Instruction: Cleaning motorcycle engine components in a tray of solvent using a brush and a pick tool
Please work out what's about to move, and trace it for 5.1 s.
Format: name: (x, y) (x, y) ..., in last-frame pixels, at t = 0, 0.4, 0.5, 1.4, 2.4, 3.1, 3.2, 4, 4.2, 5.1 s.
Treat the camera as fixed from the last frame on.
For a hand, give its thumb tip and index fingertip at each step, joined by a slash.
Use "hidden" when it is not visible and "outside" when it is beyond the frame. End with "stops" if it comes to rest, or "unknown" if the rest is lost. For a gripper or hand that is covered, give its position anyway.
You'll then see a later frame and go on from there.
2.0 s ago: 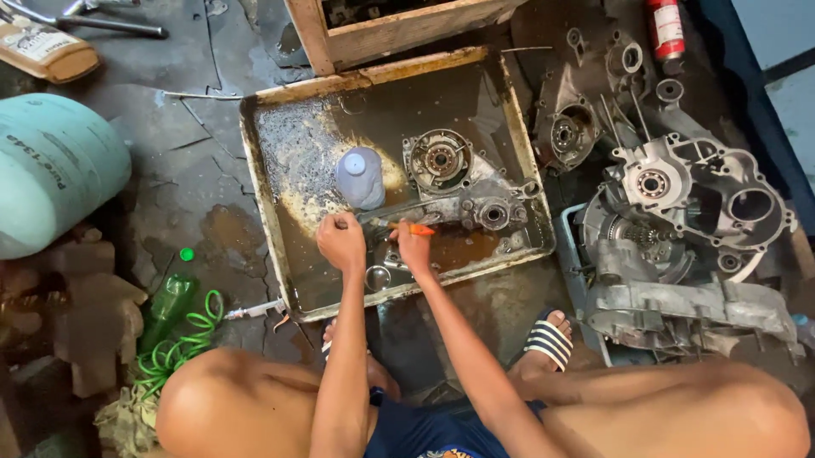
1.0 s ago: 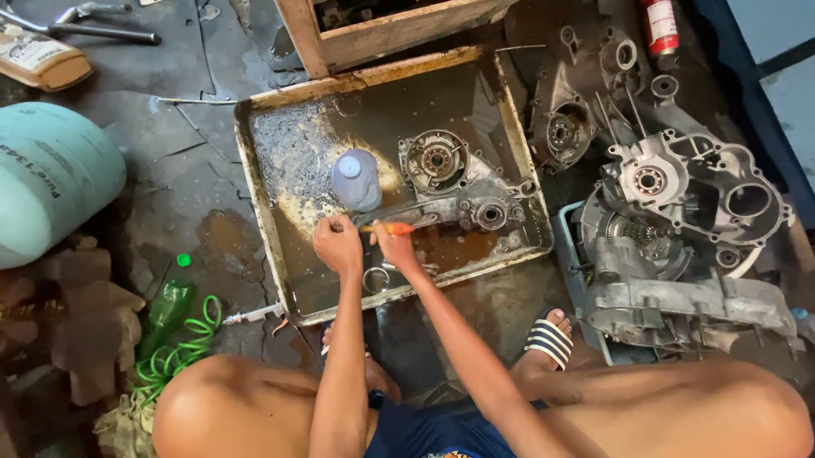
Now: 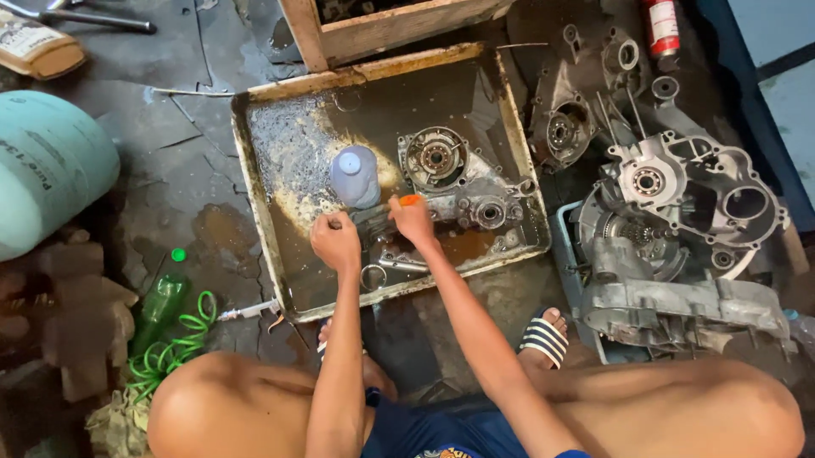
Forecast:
orange-handled cleaning brush: (402, 204) (419, 203) (411, 209) (394, 232) (400, 243) (391, 278) (394, 278) (446, 269) (452, 266) (460, 267)
right hand: (391, 200)/(389, 219) (408, 198)/(406, 215) (398, 203)/(394, 217) (392, 224)/(385, 246) (398, 235)/(388, 250) (387, 266)/(374, 280) (390, 265)/(378, 281) (441, 258)/(432, 268) (448, 258)/(439, 267) (453, 258)/(445, 266)

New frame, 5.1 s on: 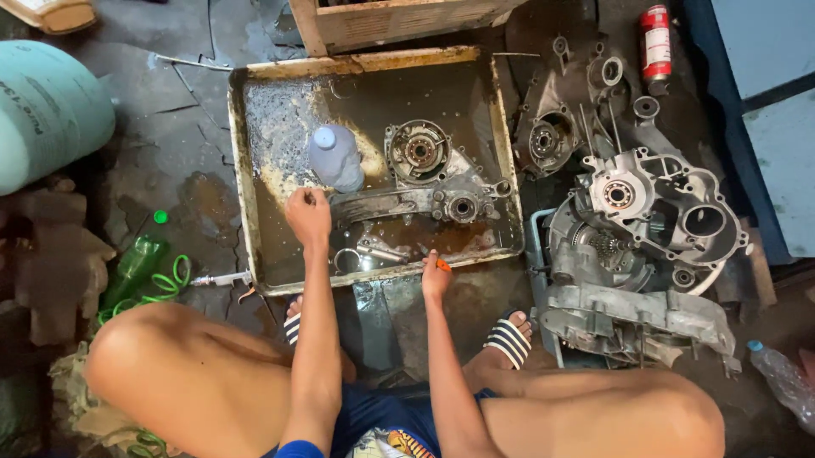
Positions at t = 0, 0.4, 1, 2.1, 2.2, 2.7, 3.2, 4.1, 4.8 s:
orange-handled cleaning brush: (437, 262) (431, 261) (419, 257) (413, 146) (418, 142) (413, 133) (422, 153) (430, 146) (417, 151)
left hand: (313, 193)/(315, 199) (316, 192)/(316, 199) (322, 194)/(320, 205) (321, 193)/(321, 203) (321, 194)/(320, 204) (323, 192)/(322, 202) (326, 190)/(324, 197) (385, 216)/(391, 195) (392, 216)/(401, 180)
right hand: (430, 252)/(422, 260) (432, 253)/(426, 269) (413, 250)/(408, 264) (404, 140)/(401, 161) (405, 137)/(403, 157) (402, 133)/(415, 150) (412, 158)/(425, 151) (424, 153)/(420, 145) (409, 154)/(405, 149)

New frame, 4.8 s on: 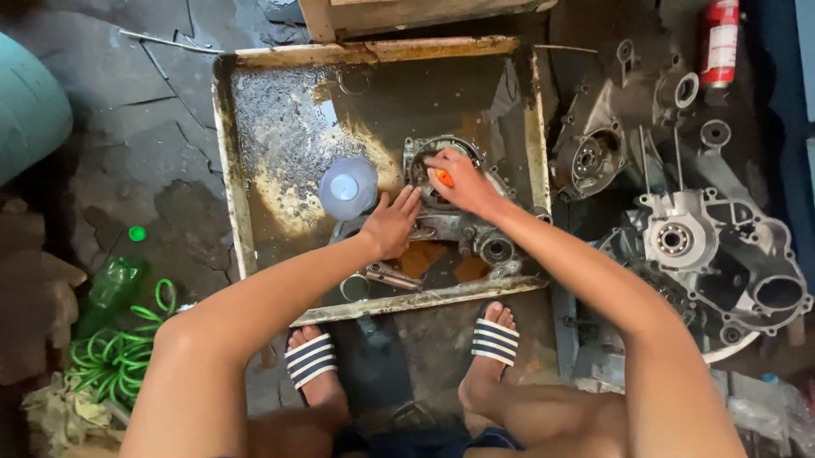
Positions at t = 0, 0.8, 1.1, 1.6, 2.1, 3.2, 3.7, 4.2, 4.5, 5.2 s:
orange-handled cleaning brush: (439, 173) (443, 185) (444, 179) (447, 182) (442, 176) (460, 168) (463, 162) (466, 164) (462, 178) (455, 181)
left hand: (405, 244)/(418, 202) (409, 240)/(417, 200) (407, 242)/(414, 203) (409, 240)/(413, 208) (407, 239)/(412, 206) (413, 238)/(411, 212) (413, 242)/(409, 216) (407, 248)/(401, 222) (402, 247)/(395, 222) (401, 249)/(393, 225)
right hand: (430, 176)/(425, 168) (431, 188)/(426, 184) (432, 183)/(429, 181) (430, 182)/(427, 180) (429, 182)/(429, 182) (447, 171)/(438, 165) (451, 161)/(446, 160) (453, 162)/(450, 161) (450, 181)/(452, 182) (441, 186)/(442, 189)

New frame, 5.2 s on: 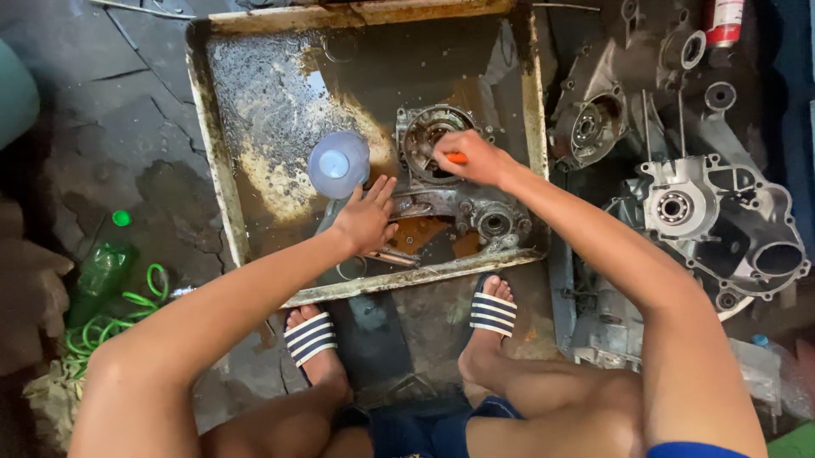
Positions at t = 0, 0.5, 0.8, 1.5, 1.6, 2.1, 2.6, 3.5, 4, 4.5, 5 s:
orange-handled cleaning brush: (451, 156) (457, 150) (463, 154) (435, 284) (437, 280) (431, 263) (426, 203) (398, 117) (394, 119) (398, 172) (397, 174)
left hand: (396, 228)/(387, 204) (396, 231)/(384, 207) (394, 230)/(383, 207) (383, 249)/(378, 229) (383, 250)/(377, 230) (379, 245)/(373, 230) (378, 244)/(371, 232) (379, 245)/(374, 231) (375, 243)/(368, 232) (368, 245)/(359, 232) (363, 246)/(356, 232)
right hand: (436, 162)/(437, 165) (444, 153)/(446, 158) (450, 157)/(448, 157) (440, 286)/(435, 293) (445, 280)/(438, 285) (424, 260)/(431, 272) (422, 197)/(422, 220) (391, 115)/(408, 129) (388, 116)/(411, 129) (390, 178)/(406, 176) (392, 180)/(404, 185)

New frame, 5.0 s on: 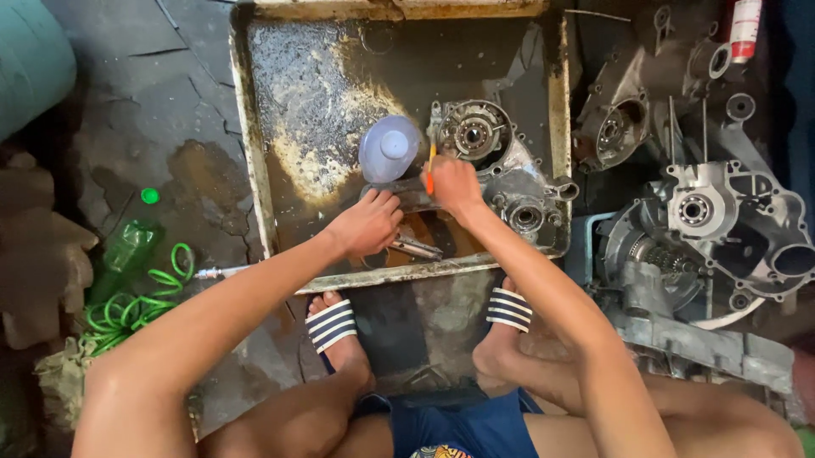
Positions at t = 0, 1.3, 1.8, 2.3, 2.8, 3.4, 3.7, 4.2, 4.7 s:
orange-handled cleaning brush: (430, 165) (430, 179) (432, 173) (458, 262) (451, 225) (432, 174) (429, 166) (428, 163) (429, 174)
right hand: (425, 171)/(436, 176) (421, 187)/(434, 193) (424, 179)/(435, 190) (455, 258)/(451, 269) (449, 213)/(451, 226) (428, 180)/(436, 188) (423, 172)/(432, 178) (421, 171)/(431, 177) (421, 179)/(431, 188)

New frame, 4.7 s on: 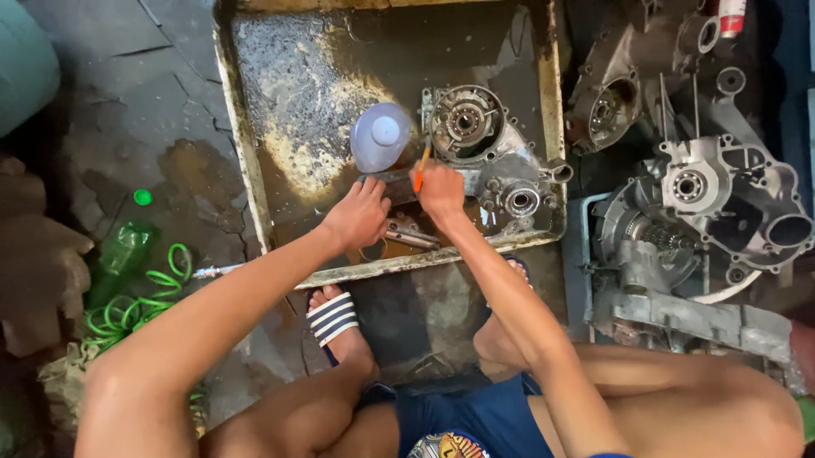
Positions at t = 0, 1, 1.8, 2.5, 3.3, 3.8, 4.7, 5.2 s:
orange-handled cleaning brush: (423, 164) (426, 169) (458, 248) (446, 236) (447, 146) (481, 135) (494, 143) (491, 155)
right hand: (415, 169)/(425, 178) (419, 168)/(425, 185) (459, 241)/(453, 253) (449, 238)/(444, 251) (438, 153)/(446, 157) (470, 136)/(485, 145) (483, 150)/(498, 157) (478, 162)/(495, 166)

